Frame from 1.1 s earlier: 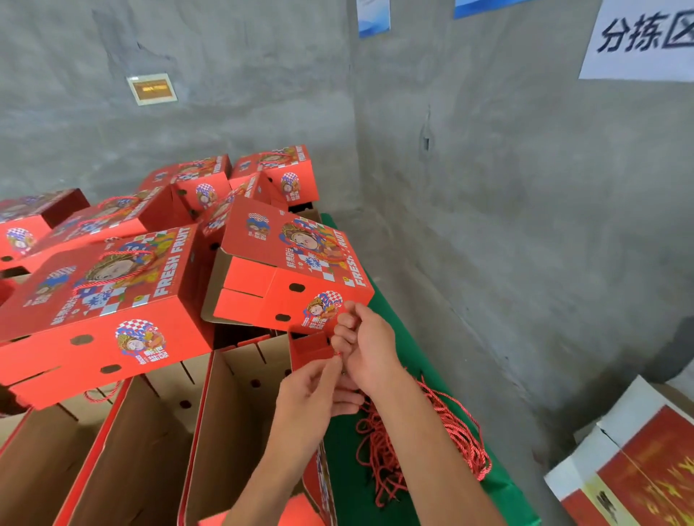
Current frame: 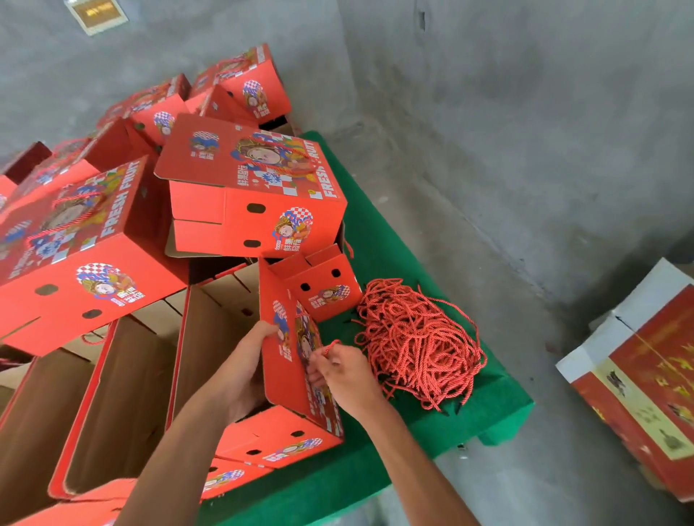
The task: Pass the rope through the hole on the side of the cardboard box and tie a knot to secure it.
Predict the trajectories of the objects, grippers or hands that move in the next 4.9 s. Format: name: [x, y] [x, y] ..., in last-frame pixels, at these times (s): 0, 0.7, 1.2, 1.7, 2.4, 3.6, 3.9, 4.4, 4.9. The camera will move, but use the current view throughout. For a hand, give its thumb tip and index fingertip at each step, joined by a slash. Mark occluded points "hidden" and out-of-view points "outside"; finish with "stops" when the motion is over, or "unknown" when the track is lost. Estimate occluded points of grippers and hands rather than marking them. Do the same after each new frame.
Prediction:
red cardboard fruit box: [262, 369] [257, 370] [255, 370] [255, 374] [243, 380] [289, 357] [293, 386] [278, 390] [255, 380]
red braided rope: [332, 346] [326, 343] [320, 345] [305, 337] [285, 343] hidden hidden hidden hidden
red braided rope: hidden hidden hidden hidden hidden hidden hidden [336, 315] [322, 320]
left hand: [281, 324]/[296, 332] [277, 316]/[294, 332] [270, 311]/[300, 334] [304, 371]/[308, 377] [265, 420]/[249, 427] [299, 381]/[284, 362] [322, 317]/[330, 273] [297, 293]/[298, 281] [292, 303]/[304, 312]
right hand: [312, 352]/[310, 369] [312, 356]/[319, 374] [305, 357]/[316, 373] [303, 356]/[310, 375] [349, 361]/[356, 365] [391, 316]/[385, 320] [388, 272]/[379, 280] [339, 316]/[327, 317] [321, 324]/[310, 330]

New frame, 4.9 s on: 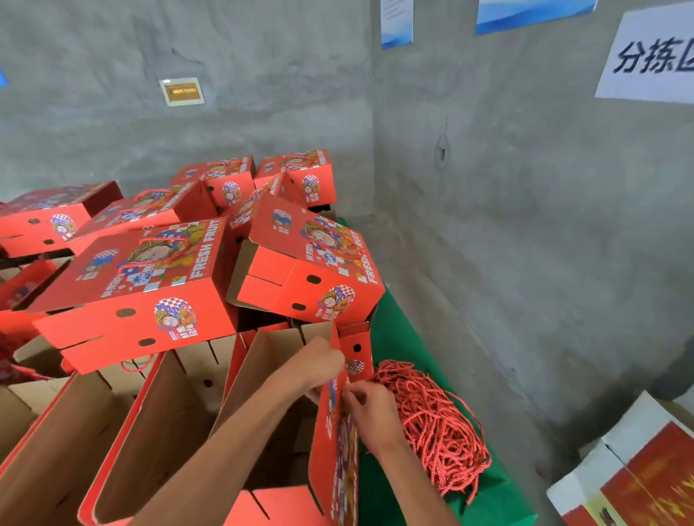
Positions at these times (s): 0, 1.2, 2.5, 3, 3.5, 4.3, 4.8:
red cardboard fruit box: [290, 434] [281, 394] [273, 438] [287, 446] stops
red braided rope: [350, 388] hidden [349, 366] [350, 420] [353, 425] [341, 418] [340, 416]
left hand: [335, 366]/[342, 376] [310, 392]/[315, 394] [327, 349]/[323, 352] [318, 412]/[323, 429] [310, 397]/[320, 422] [338, 456]/[327, 459] [306, 430]/[303, 447]
right hand: [349, 392]/[338, 396] [330, 394]/[345, 414] [340, 361]/[334, 367] [341, 443]/[335, 450] [342, 457]/[340, 472] [332, 437]/[327, 475] [350, 438]/[345, 468]

